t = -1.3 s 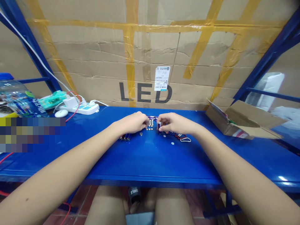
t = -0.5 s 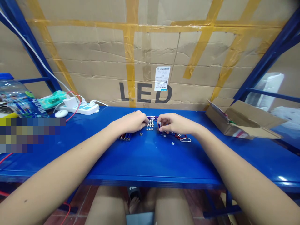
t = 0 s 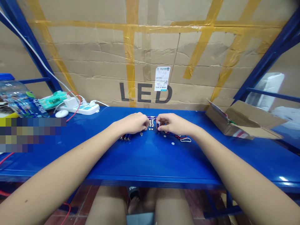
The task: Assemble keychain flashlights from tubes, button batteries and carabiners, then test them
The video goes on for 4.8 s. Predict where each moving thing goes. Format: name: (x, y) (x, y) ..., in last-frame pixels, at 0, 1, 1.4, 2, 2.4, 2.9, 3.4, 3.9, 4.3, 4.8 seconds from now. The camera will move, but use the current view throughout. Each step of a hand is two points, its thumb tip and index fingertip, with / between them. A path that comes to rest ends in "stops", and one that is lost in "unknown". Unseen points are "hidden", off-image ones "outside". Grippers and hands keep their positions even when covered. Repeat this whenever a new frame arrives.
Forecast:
blue flashlight tube: (158, 125) (157, 124) (157, 125) (157, 126) (157, 125) (157, 124) (157, 124) (158, 118) (161, 115) (164, 107)
left hand: (144, 128)/(145, 130) (153, 121)/(154, 122) (155, 124)/(157, 125) (154, 126)/(158, 130) (155, 126)/(157, 128) (156, 125)/(155, 125) (156, 125)/(156, 126) (158, 119)/(157, 120) (160, 125)/(162, 124) (149, 109)/(161, 115)
right hand: (159, 129)/(158, 127) (158, 126)/(157, 125) (159, 127)/(158, 126) (159, 129)/(159, 127) (158, 129)/(158, 127) (158, 128)/(156, 127) (158, 127)/(157, 128) (158, 120)/(158, 117) (156, 115)/(160, 118) (158, 108)/(159, 111)

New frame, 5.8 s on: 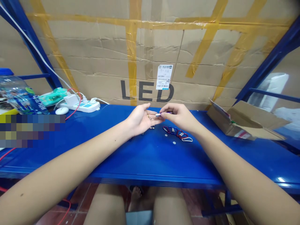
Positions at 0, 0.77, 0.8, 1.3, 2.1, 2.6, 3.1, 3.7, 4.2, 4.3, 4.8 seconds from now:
blue flashlight tube: (161, 114) (157, 121) (157, 121) (163, 119) (161, 128) (160, 128) (161, 124) (161, 123) (161, 123) (162, 124) (160, 126)
silver button battery: hidden hidden hidden hidden hidden (152, 119) (158, 120) (160, 120) hidden hidden hidden
left hand: (151, 104)/(162, 110) (155, 99)/(163, 109) (156, 98)/(163, 108) (149, 113)/(152, 116) (150, 127)/(151, 130) (149, 123)/(150, 124) (157, 121)/(158, 121) (155, 118)/(159, 120) (151, 128)/(152, 132) (151, 128)/(152, 131) (150, 130)/(151, 131)
right hand: (162, 115)/(161, 114) (154, 123)/(154, 119) (154, 123)/(155, 118) (164, 124)/(163, 118) (162, 133)/(160, 128) (162, 131)/(160, 126) (162, 128)/(160, 123) (162, 127)/(161, 122) (162, 127)/(162, 120) (162, 128)/(162, 122) (162, 131)/(161, 126)

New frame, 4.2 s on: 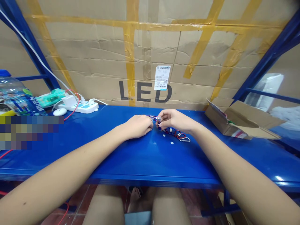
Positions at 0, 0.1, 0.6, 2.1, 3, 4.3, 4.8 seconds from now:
blue flashlight tube: (159, 124) (159, 124) (158, 127) (144, 107) (154, 117) (153, 119) (156, 120)
silver flashlight end cap: hidden hidden hidden (140, 134) (157, 117) (157, 119) (159, 120)
left hand: (149, 128)/(150, 132) (149, 129)/(150, 132) (148, 131)/(149, 132) (143, 103)/(145, 101) (156, 119)/(156, 120) (157, 121)/(155, 123) (155, 122)/(155, 123)
right hand: (159, 128)/(159, 121) (159, 128)/(159, 122) (159, 132)/(158, 127) (143, 129)/(143, 130) (159, 116)/(158, 117) (161, 119)/(161, 126) (158, 121)/(162, 125)

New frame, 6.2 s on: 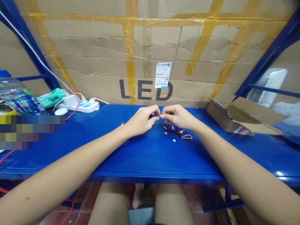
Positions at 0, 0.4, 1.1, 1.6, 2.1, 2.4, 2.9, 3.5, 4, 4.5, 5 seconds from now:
blue flashlight tube: (154, 116) (155, 117) (155, 115) (151, 112) (152, 114) (151, 112) (152, 113) (152, 115) (153, 107) (157, 113) (158, 113)
silver flashlight end cap: (160, 116) (160, 117) (159, 115) (155, 111) (156, 115) (157, 113) (157, 114) (158, 114) (161, 107) hidden hidden
blue carabiner: (166, 128) (166, 128) (166, 128) (165, 126) (162, 116) (160, 114) (161, 114) (162, 113) (167, 107) (166, 121) hidden
left hand: (158, 117)/(159, 117) (159, 118)/(157, 120) (157, 116)/(158, 116) (154, 112)/(158, 110) (157, 117)/(160, 114) (157, 114)/(157, 116) (159, 115)/(156, 113) (158, 114)/(158, 114) (152, 110)/(151, 107) (158, 113)/(158, 112) (142, 87)/(157, 98)
right hand: (160, 116)/(166, 121) (162, 117)/(164, 121) (160, 115)/(162, 119) (164, 128)/(166, 130) (162, 117)/(163, 120) (159, 113)/(164, 114) (161, 113)/(163, 115) (163, 113)/(163, 116) (167, 106)/(168, 108) (158, 114)/(158, 119) (160, 112)/(161, 118)

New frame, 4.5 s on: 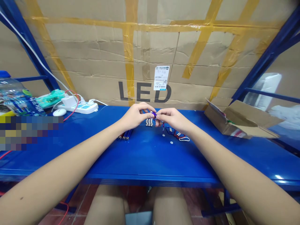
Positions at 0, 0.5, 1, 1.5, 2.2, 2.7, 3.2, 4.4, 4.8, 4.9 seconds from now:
blue flashlight tube: (154, 115) (156, 115) (155, 116) (155, 115) (157, 113) (159, 114) (159, 115) (161, 113) stops
left hand: (155, 115)/(156, 114) (140, 90)/(155, 100) (134, 90)/(151, 101) (136, 91)/(152, 104) (136, 92)/(152, 104) (137, 92)/(153, 105) stops

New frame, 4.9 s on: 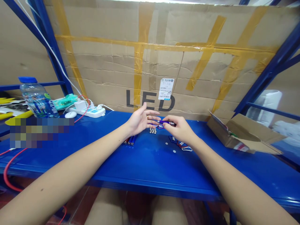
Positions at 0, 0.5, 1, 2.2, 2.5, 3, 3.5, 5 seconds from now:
blue flashlight tube: (165, 122) (165, 122) (163, 121) (152, 120) stops
left hand: (147, 102)/(160, 114) (147, 103)/(160, 114) (161, 121)/(160, 120) (147, 118)/(150, 120) (148, 118)/(150, 121) (148, 119)/(150, 121) (143, 120)/(145, 122) (138, 131)/(143, 133)
right hand: (164, 124)/(161, 125) (164, 123)/(162, 125) (162, 122)/(160, 124) (160, 120)/(155, 121) (160, 121)/(155, 122) (164, 123)/(154, 120) (171, 119)/(164, 120) (141, 142)/(142, 144)

